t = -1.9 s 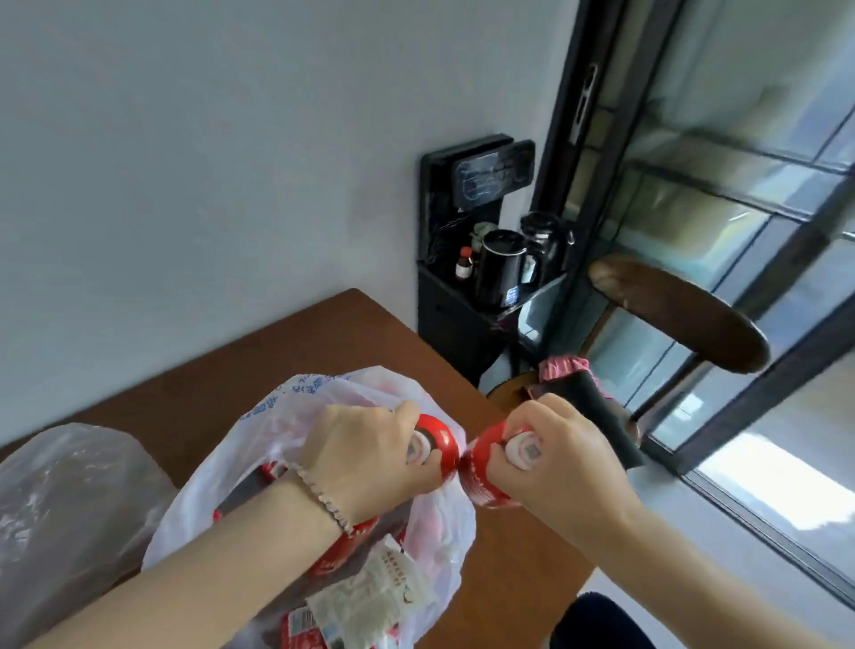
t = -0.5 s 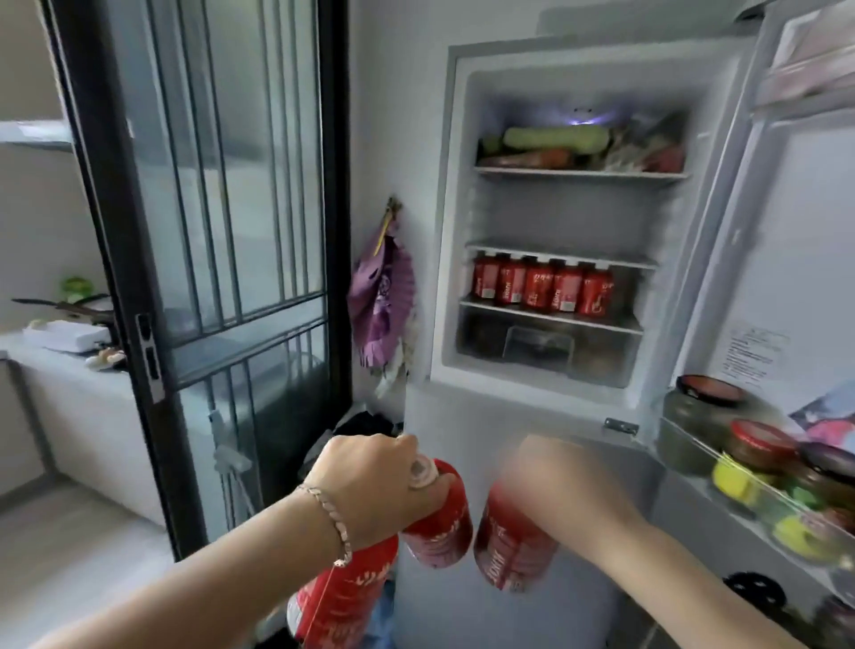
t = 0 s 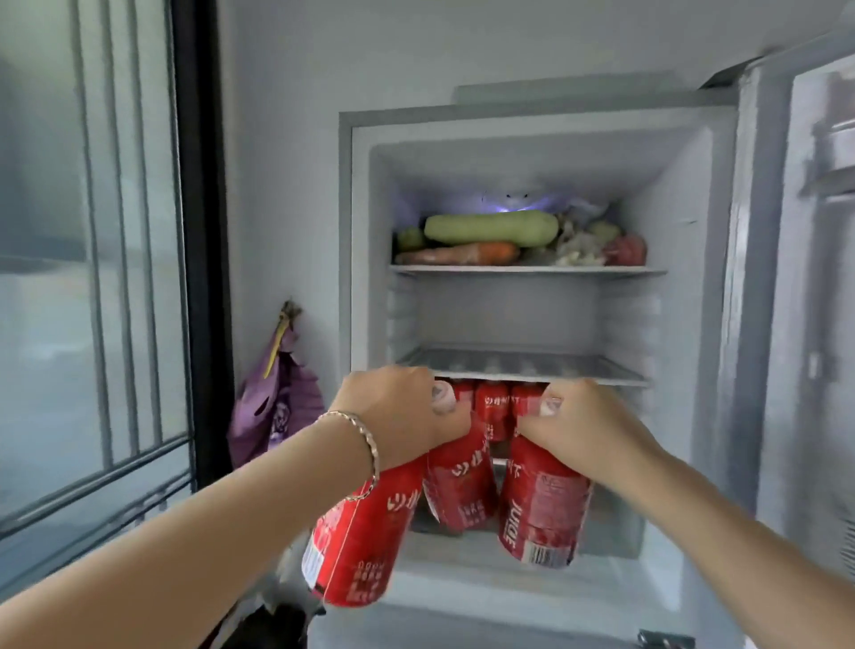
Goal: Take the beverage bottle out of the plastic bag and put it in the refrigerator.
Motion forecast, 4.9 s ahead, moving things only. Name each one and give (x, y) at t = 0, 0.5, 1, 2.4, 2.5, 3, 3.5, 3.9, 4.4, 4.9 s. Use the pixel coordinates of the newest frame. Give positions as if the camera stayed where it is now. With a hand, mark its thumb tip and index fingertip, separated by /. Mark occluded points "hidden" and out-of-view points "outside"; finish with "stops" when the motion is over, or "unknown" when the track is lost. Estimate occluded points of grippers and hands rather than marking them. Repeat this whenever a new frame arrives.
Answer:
red juice bottle: (545, 495) (520, 335) (506, 333) (517, 327) (517, 327) (517, 334) (496, 326) stops
red juice bottle: (460, 471) (483, 328) (480, 334) (486, 325) (486, 325) (484, 333) (468, 328) (468, 328) (467, 319) (464, 326)
red juice bottle: (363, 529) (437, 364) (439, 363) (444, 338) (442, 340) (446, 332) (438, 319) (435, 316) (434, 324) (434, 324)
left hand: (470, 394)/(425, 402) (495, 299)/(470, 301) (491, 298)/(470, 300) (463, 294)/(450, 279) (459, 301)/(453, 279) (493, 351)/(466, 304) (454, 341)/(452, 305) (445, 333)/(448, 307) (467, 350)/(478, 331) (441, 349)/(438, 348)
right hand: (519, 417)/(544, 432) (517, 299)/(526, 307) (482, 330)/(479, 285) (422, 339)/(443, 303) (425, 339)/(449, 301) (485, 344)/(530, 303) (485, 346)/(514, 307) (486, 347)/(512, 307) (507, 354)/(500, 352) (487, 347)/(470, 356)

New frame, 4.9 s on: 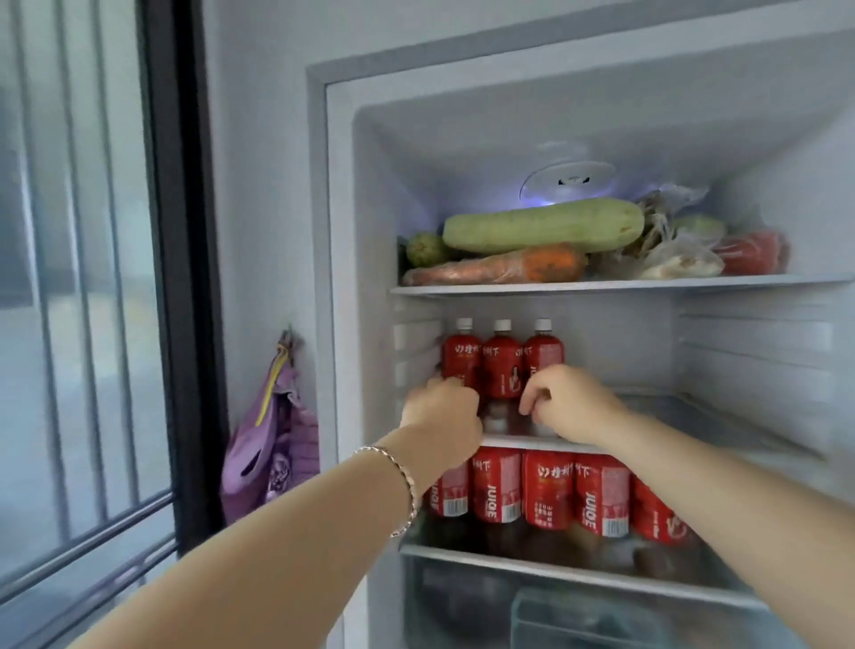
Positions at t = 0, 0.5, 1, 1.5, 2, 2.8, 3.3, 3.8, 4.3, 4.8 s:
left hand: (474, 407)/(468, 403) outside unknown
right hand: (541, 401)/(517, 416) outside unknown

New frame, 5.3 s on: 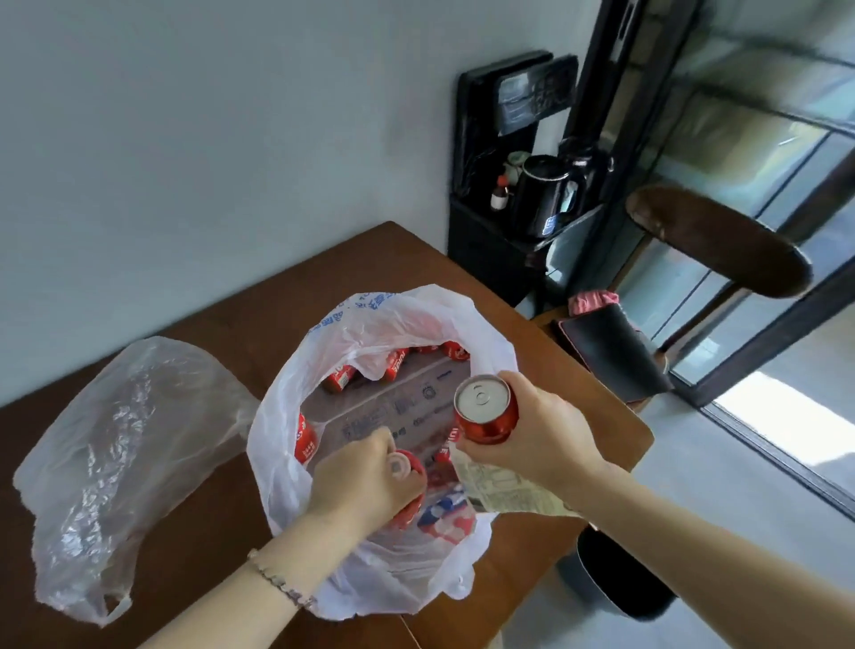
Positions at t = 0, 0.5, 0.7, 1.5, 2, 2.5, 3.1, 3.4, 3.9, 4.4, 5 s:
red juice bottle: (405, 488) (825, 524) outside hidden hidden hidden hidden hidden hidden hidden hidden
red soda can: (485, 409) outside outside hidden hidden hidden hidden hidden hidden hidden hidden
white food pouch: (508, 488) outside outside hidden hidden hidden hidden hidden hidden hidden hidden
left hand: (424, 458)/(399, 451) outside outside unknown
right hand: (449, 440)/(476, 376) outside outside unknown

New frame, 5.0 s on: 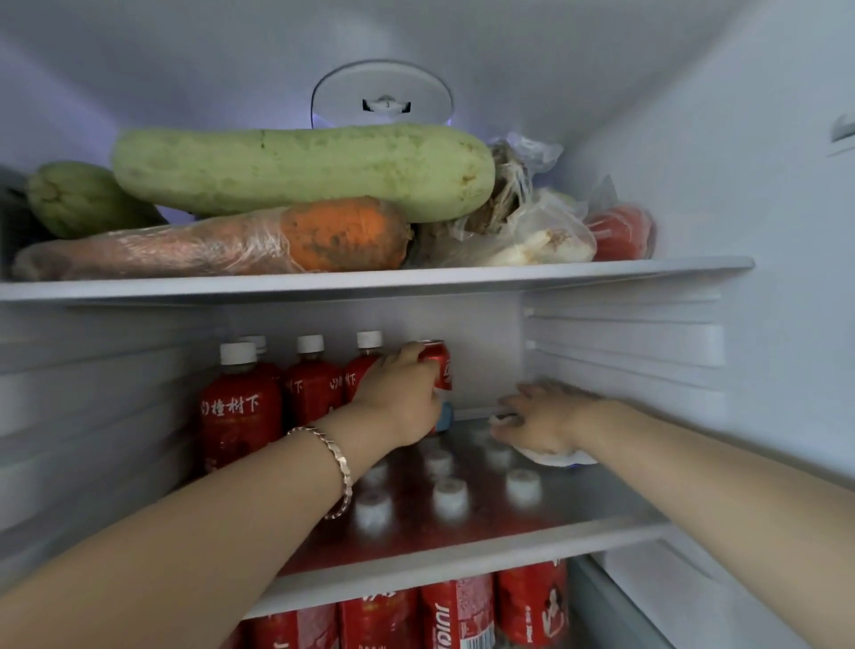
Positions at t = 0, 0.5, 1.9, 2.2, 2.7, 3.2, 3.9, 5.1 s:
white food pouch: (550, 448) (523, 446) outside outside hidden hidden hidden hidden
left hand: (434, 386)/(433, 372) (344, 370)/(345, 359) outside unknown
right hand: (488, 427)/(495, 394) (468, 418)/(487, 385) (286, 567)/(277, 586) unknown

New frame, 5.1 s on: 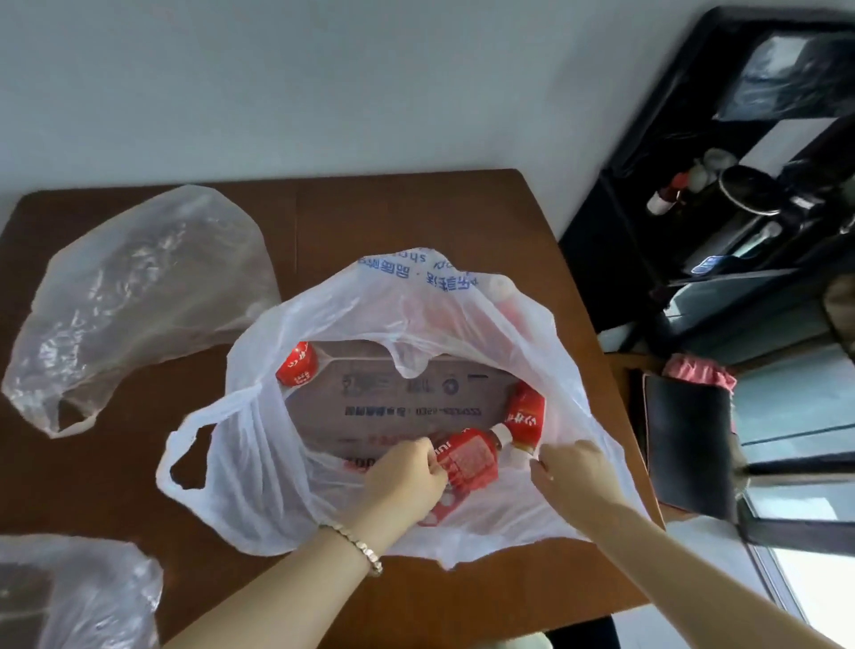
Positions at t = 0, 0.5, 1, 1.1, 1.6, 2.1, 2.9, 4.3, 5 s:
red juice bottle: (468, 454) (434, 459) (398, 466) (399, 467) (404, 479) (410, 492) (398, 486) outside hidden
red juice bottle: (525, 418) (520, 408) (526, 413) (528, 403) (434, 461) (463, 459) (450, 449) outside hidden
red juice bottle: (509, 308) (509, 308) (509, 308) (509, 308) (509, 308) (509, 308) (512, 347) outside hidden
white plastic shopping bag: (407, 408) (427, 397) (427, 397) (427, 397) (427, 397) (427, 397) (427, 397) (427, 397) hidden
left hand: (446, 459)/(435, 463) (492, 452)/(480, 428) (400, 471)/(389, 453) (406, 468)/(394, 450) (455, 468)/(432, 401) (458, 486)/(454, 450) (457, 434)/(442, 403) outside unknown
right hand: (533, 454)/(538, 463) (557, 499)/(529, 473) (507, 457)/(482, 441) (495, 438)/(476, 419) (439, 457)/(417, 408) (486, 437)/(453, 412) (513, 331)/(513, 308) outside unknown

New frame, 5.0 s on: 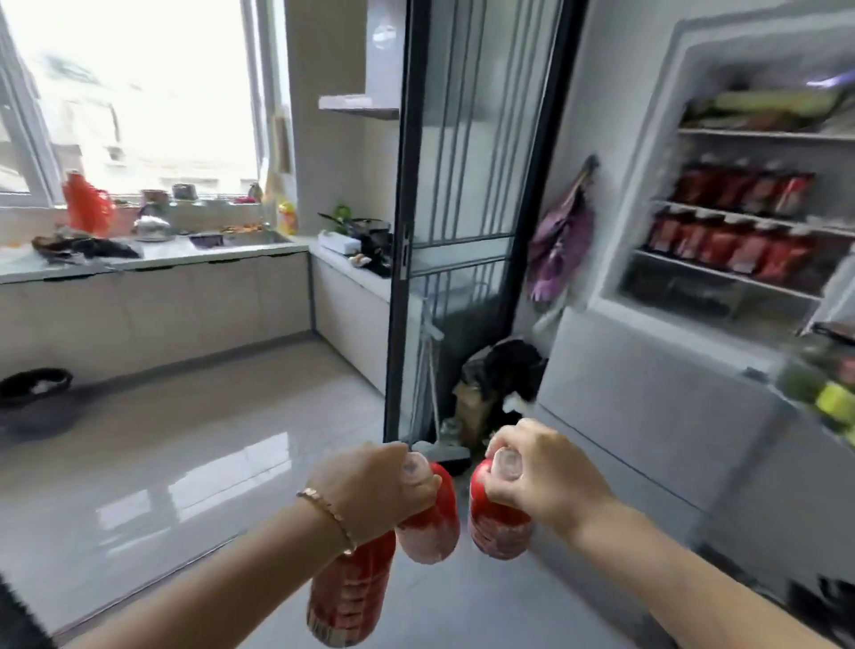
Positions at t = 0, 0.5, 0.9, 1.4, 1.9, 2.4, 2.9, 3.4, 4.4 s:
red juice bottle: (350, 582) (533, 319) (617, 261) (664, 192) (660, 191) (661, 194) (717, 186) (746, 190) (746, 188)
red juice bottle: (427, 513) (583, 306) (660, 250) (703, 175) (694, 180) (696, 181) (757, 190) (778, 195) (778, 187)
red juice bottle: (501, 508) (632, 325) (704, 263) (739, 189) (729, 191) (720, 166) (720, 166) (720, 166) (716, 178)
left hand: (439, 460)/(405, 472) (603, 282)/(577, 285) (675, 224)/(655, 231) (713, 147)/(690, 160) (706, 155)/(685, 162) (709, 156)/(690, 162) (757, 145)/(741, 153) (759, 191)/(748, 162) (708, 196)/(704, 166)
right hand: (477, 469)/(483, 457) (625, 300)/(635, 303) (699, 242)/(703, 242) (740, 157)/(745, 160) (709, 188)/(728, 184) (699, 188)/(704, 157) (740, 191)/(761, 171) (758, 187)/(803, 176) (744, 204)/(804, 176)

